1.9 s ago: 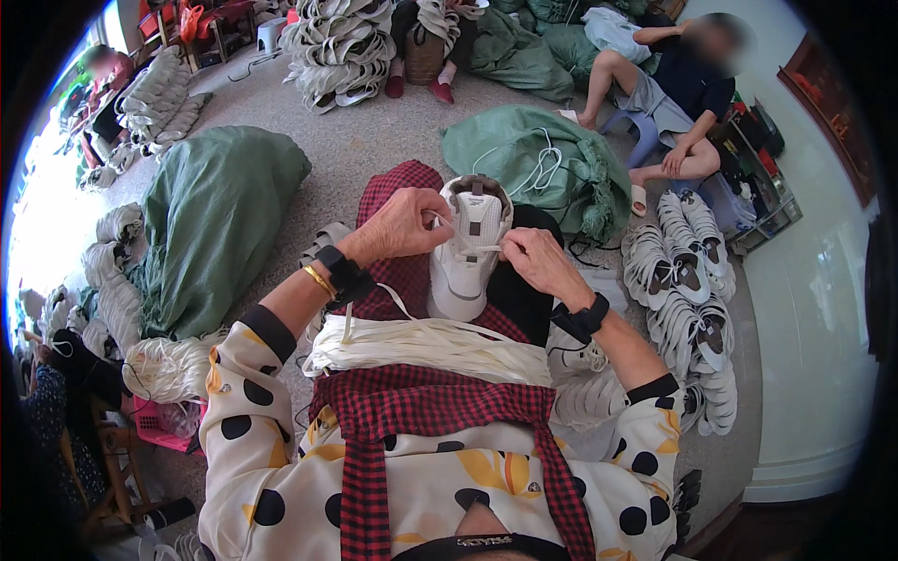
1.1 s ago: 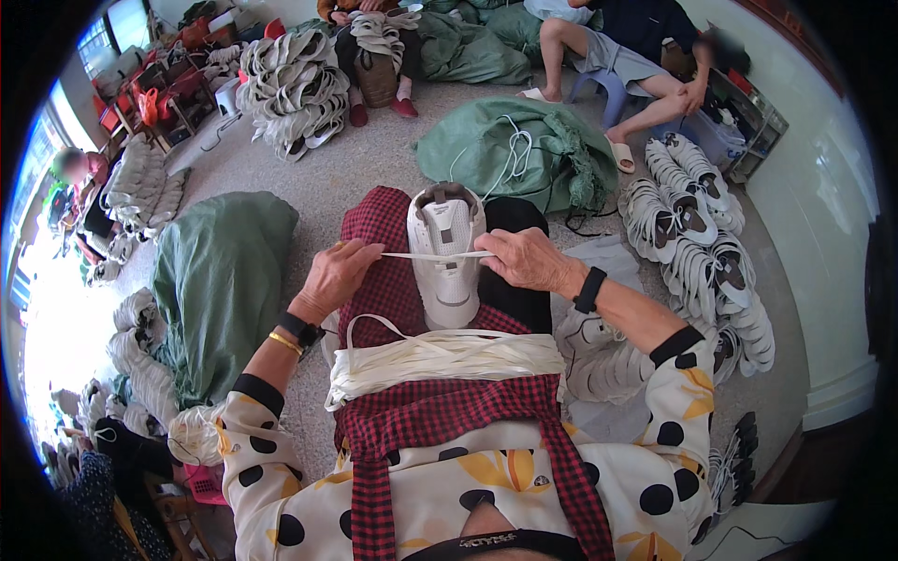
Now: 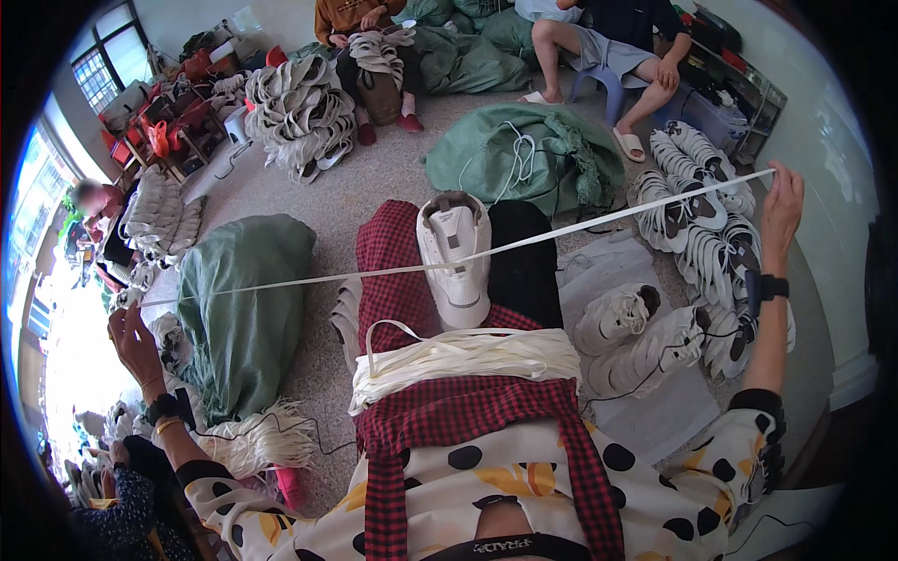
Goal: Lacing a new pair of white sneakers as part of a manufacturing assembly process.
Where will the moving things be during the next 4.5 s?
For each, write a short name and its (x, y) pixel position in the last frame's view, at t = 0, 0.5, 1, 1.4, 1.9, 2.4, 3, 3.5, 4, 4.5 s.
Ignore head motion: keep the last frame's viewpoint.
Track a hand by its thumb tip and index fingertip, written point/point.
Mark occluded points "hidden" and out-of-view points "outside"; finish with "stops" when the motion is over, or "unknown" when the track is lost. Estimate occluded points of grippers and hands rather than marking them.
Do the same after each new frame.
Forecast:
left hand: (135, 311)/(134, 299) (232, 257)/(230, 246) (430, 265)/(427, 262) (430, 272)/(426, 270) (428, 270)/(425, 265) (440, 271)/(440, 264) (431, 264)/(443, 245) (431, 264)/(435, 259) (430, 209)/(434, 210) (452, 180)/(461, 190)
right hand: (776, 175)/(772, 160) (521, 227)/(514, 219) (495, 249)/(498, 250) (488, 260)/(493, 256) (481, 249)/(478, 239) (493, 257)/(488, 250) (483, 245)/(484, 245) (466, 220)/(470, 232) stops

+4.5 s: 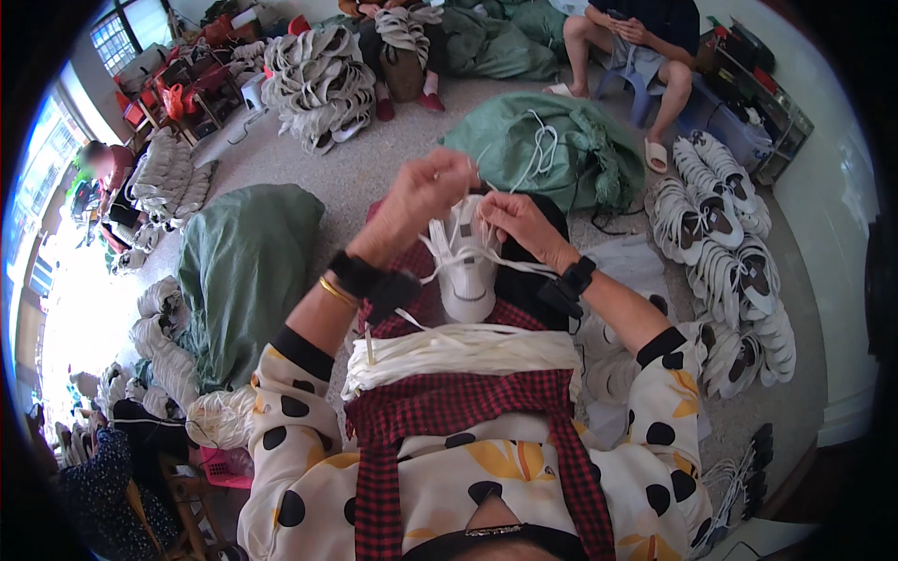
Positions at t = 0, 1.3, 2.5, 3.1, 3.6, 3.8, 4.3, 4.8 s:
left hand: (464, 168)/(472, 179) (335, 193)/(340, 193) (445, 262)/(442, 246) (433, 237)/(428, 226) (355, 226)/(348, 236) (383, 232)/(376, 227) (448, 266)/(445, 264) (422, 252)/(422, 244)
right hand: (479, 209)/(477, 224) (564, 172)/(549, 171) (518, 244)/(514, 241) (520, 233)/(509, 226) (507, 246)/(495, 235) (505, 246)/(495, 235) (483, 235)/(489, 234) (503, 220)/(507, 237)

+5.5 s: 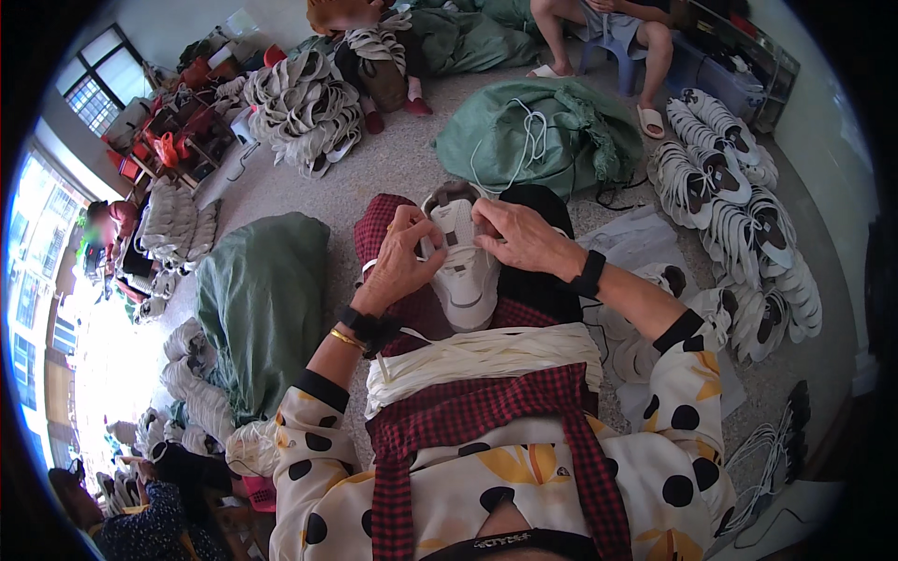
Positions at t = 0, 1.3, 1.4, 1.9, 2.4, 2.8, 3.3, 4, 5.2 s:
left hand: (443, 252)/(437, 235) (456, 228)/(450, 244) (461, 229)/(456, 244) (443, 238)/(441, 254) (397, 271)/(389, 259) (206, 302)/(208, 286) (154, 337)/(148, 323) (427, 241)/(427, 238) (438, 248)/(435, 249)
right hand: (481, 236)/(487, 221) (496, 226)/(505, 226) (497, 231)/(503, 226) (517, 236)/(522, 232) (574, 212)/(578, 212) (721, 158)/(713, 149) (763, 156)/(759, 150) (492, 236)/(498, 231) (500, 234)/(485, 221)

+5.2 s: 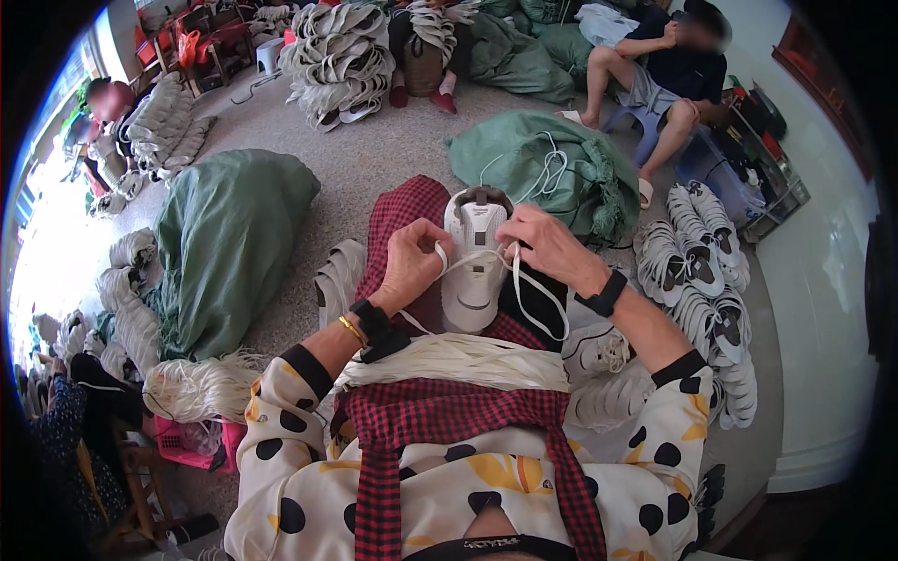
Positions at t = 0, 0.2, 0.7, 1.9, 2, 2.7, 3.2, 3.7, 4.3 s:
flat white shoelace: (476, 255) (479, 257) (468, 256) (498, 275) (498, 271) (456, 241) (469, 246) (462, 245) (470, 247)
left hand: (446, 243)/(443, 242) (453, 243)/(453, 238) (449, 252)/(455, 232) (490, 249)/(492, 245) (482, 247)/(485, 244) (267, 192)/(267, 180) (449, 243)/(442, 231) (396, 223)/(388, 229) (474, 219)/(454, 215)
right hand: (512, 250)/(504, 233) (511, 246)/(509, 239) (470, 235)/(470, 219) (505, 259)/(511, 233) (504, 256)/(512, 235) (540, 242)/(536, 229) (497, 249)/(510, 245) (496, 230)/(497, 223) (488, 233)/(496, 220)

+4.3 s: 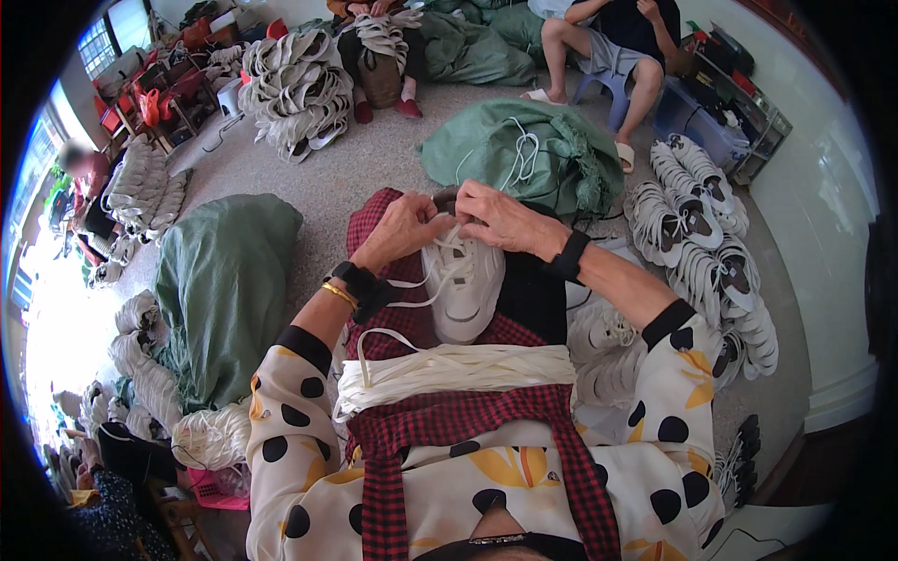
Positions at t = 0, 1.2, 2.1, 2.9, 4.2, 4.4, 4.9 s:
flat white shoelace: (450, 252) (458, 245) (466, 256) (454, 252) (462, 249) stops
left hand: (449, 223)/(429, 224) (427, 239)/(412, 241) (444, 255)/(450, 242) (410, 271)/(414, 266) (439, 267)/(437, 251) (438, 265)/(437, 245) (440, 250)/(430, 233)
right hand: (464, 234)/(470, 221) (596, 162)/(604, 166) (494, 235)/(479, 231) (487, 240)/(477, 235) (474, 233)/(485, 228) (505, 197)/(513, 194) (490, 245)/(484, 217)

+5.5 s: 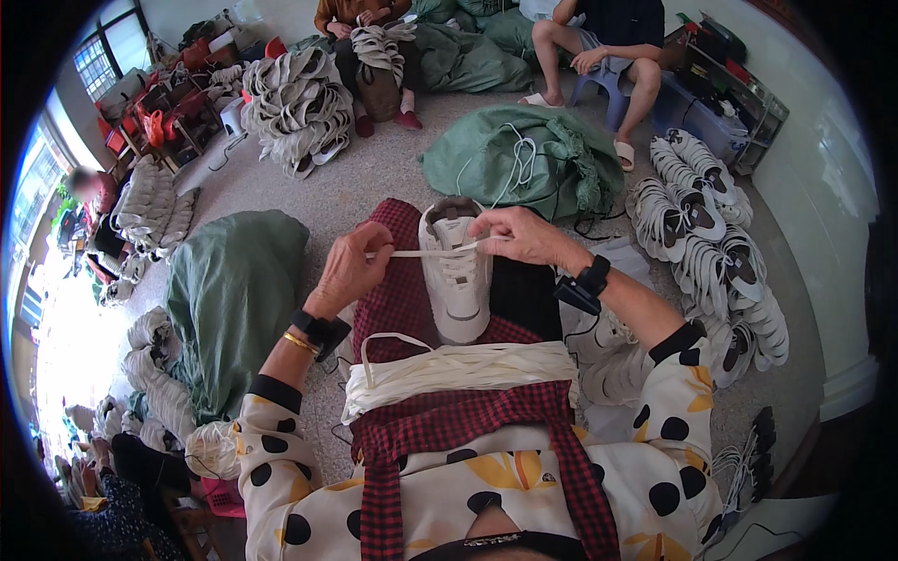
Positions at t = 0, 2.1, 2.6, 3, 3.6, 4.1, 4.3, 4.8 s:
flat white shoelace: (452, 254) (451, 265) (450, 261) (455, 260) (462, 263) (462, 271) (460, 272) (457, 264)
left hand: (394, 250)/(392, 239) (272, 263)/(281, 254) (397, 216)/(409, 211) (386, 217)/(402, 216) (447, 251)/(448, 243) (445, 249)/(448, 243) (448, 258)/(446, 256) (441, 255)/(439, 250)
right hand: (484, 249)/(477, 237) (577, 200)/(569, 194) (482, 242)/(484, 239) (482, 242)/(484, 239) (474, 250)/(473, 240) (472, 250)/(475, 244) (470, 248)/(469, 239) (467, 244)/(463, 235)

